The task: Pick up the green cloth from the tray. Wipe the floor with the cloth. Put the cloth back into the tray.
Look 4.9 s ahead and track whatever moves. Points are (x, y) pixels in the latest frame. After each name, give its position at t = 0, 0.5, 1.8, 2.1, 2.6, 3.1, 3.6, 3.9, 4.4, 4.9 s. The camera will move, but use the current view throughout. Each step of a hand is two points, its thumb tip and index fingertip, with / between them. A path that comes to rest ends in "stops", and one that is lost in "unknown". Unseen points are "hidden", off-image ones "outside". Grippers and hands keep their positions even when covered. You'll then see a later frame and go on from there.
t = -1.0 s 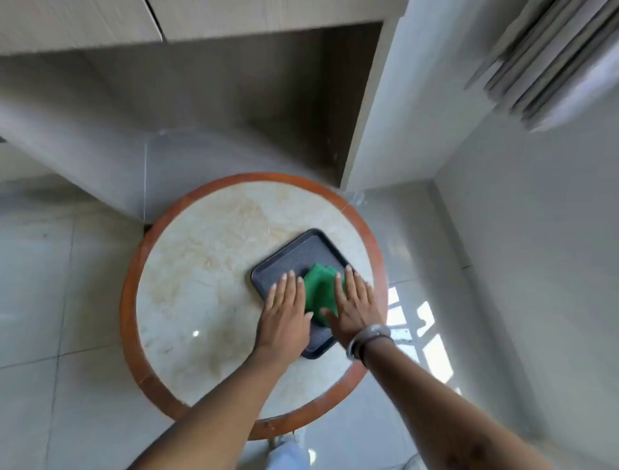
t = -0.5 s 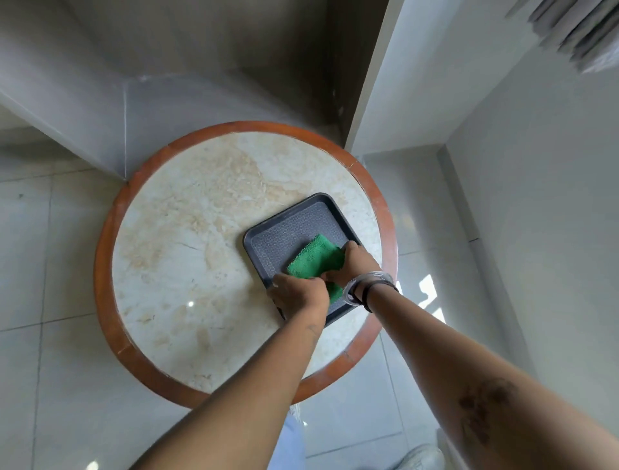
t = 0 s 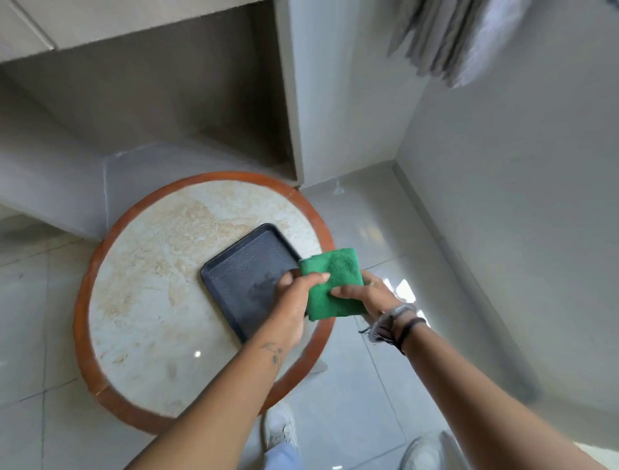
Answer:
green cloth: (333, 283) (455, 337) (397, 317) (381, 337) (374, 328) (390, 306) (397, 314) (382, 342) (381, 336) (410, 339)
left hand: (332, 277)/(323, 272) (422, 324)/(408, 315) (358, 360)/(352, 311) (357, 359)/(351, 311) (357, 358)/(353, 310) (357, 358)/(353, 310) (356, 358)/(352, 310) (356, 358)/(353, 310) (360, 347)/(359, 339) (397, 337)/(393, 351)
right hand: (333, 293)/(332, 279) (454, 338)/(451, 330) (381, 326)/(392, 308) (372, 358)/(371, 332) (361, 342)/(367, 320) (371, 311)/(384, 299) (380, 318)/(398, 304) (370, 358)/(376, 332) (380, 342)/(385, 340) (410, 340)/(397, 329)

